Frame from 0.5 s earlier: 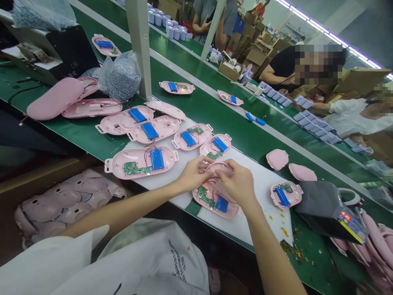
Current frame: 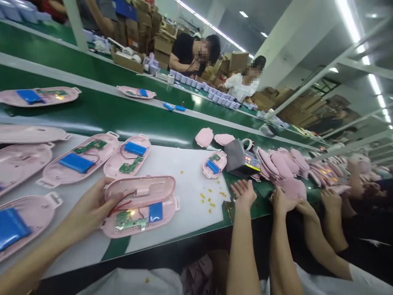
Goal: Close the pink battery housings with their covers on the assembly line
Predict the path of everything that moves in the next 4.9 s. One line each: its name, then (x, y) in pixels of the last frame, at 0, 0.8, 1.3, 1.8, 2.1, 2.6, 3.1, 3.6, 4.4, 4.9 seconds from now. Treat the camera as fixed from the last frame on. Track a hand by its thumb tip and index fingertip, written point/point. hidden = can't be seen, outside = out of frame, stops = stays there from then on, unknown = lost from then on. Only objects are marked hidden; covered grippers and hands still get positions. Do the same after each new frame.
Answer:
pink housing cover: (140, 190) (123, 190) (129, 189) (128, 193) (133, 191) (134, 190) (140, 188) (130, 186) (119, 193) (122, 195)
left hand: (129, 195)/(122, 191) (116, 193)/(124, 188) (114, 194)/(120, 193) (110, 198)/(120, 185) (119, 196)/(122, 187) (126, 191)/(124, 185) (116, 200)/(122, 192) (106, 197)/(115, 187) (101, 196)/(115, 188) (108, 198)/(118, 186)
right hand: (248, 178)/(240, 181) (117, 186)/(119, 190) (123, 187)/(132, 184) (124, 181)/(126, 180) (146, 180)/(144, 179) (255, 170)/(245, 174) (232, 171)/(229, 175) (112, 199)/(116, 206) (111, 193)/(122, 196) (119, 184)/(120, 185)

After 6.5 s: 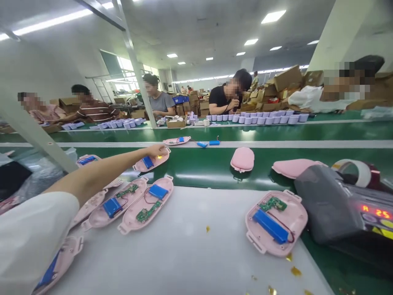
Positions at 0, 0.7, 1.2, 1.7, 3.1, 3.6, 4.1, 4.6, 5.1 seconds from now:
pink housing cover: hidden hidden (138, 292) (143, 287) (108, 272) (121, 269) (133, 267) (109, 270) (96, 265)

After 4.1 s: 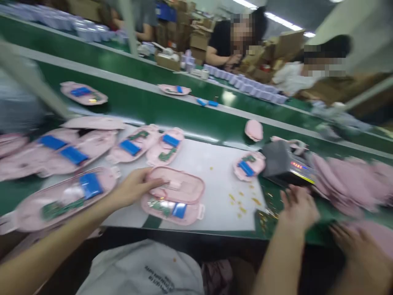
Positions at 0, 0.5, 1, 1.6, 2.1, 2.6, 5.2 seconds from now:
pink housing cover: (175, 184) (175, 184) (170, 180) (171, 177) (172, 177) (166, 187) (247, 132)
pink housing with battery and circuit board: (249, 166) (249, 166) (249, 166) (249, 166) (249, 166) (249, 166) (195, 195)
left hand: (164, 181)/(158, 186) (151, 184)/(158, 183) (146, 184)/(151, 184) (147, 184)/(146, 187) (148, 185)/(150, 186) (144, 192)/(155, 187) (179, 184)/(180, 186)

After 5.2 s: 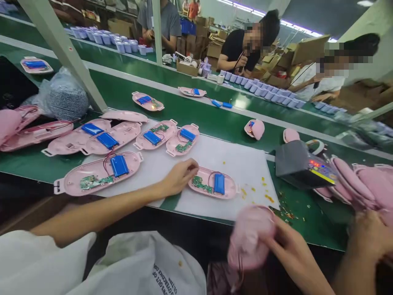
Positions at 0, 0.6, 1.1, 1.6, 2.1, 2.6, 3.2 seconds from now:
pink housing with battery and circuit board: (212, 183) (206, 189) stops
pink housing cover: (251, 238) (200, 156) (205, 163) (192, 166) (222, 161) (219, 159) (185, 160)
left hand: (198, 169)/(198, 172) (192, 166)/(196, 168) (195, 162)/(193, 156) (197, 163)/(192, 159) (205, 166)/(200, 167) (202, 166)/(199, 168) (191, 165)/(195, 165)
right hand: (257, 219)/(254, 213) (221, 158)/(229, 154) (220, 175)/(230, 167) (197, 160)/(201, 160) (344, 183)/(325, 191) (326, 186)/(319, 194) (197, 165)/(198, 169)

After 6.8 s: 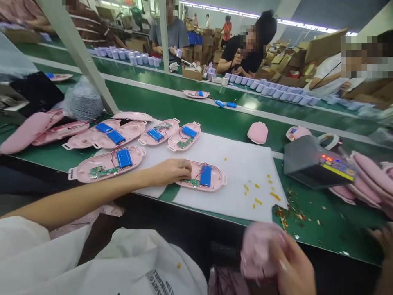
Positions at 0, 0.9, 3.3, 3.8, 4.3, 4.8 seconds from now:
pink housing with battery and circuit board: (200, 176) (191, 178) stops
pink housing cover: (263, 250) (202, 156) (197, 165) (197, 164) (203, 164) (190, 160)
left hand: (190, 176)/(190, 182) (184, 156)/(183, 151) (186, 161)/(183, 163) (189, 160)/(183, 162) (189, 160)/(189, 160) (183, 161)/(190, 158)
right hand: (250, 209)/(249, 203) (209, 163)/(216, 157) unknown

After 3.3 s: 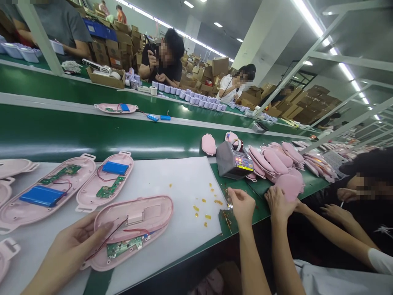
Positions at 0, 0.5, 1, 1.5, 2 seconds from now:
pink housing cover: (134, 220) (136, 217) (133, 218) (66, 249) (72, 251)
left hand: (113, 226)/(110, 229) (117, 223)/(110, 225) (117, 224)/(120, 217) (107, 230)/(119, 216) (106, 230)/(114, 217)

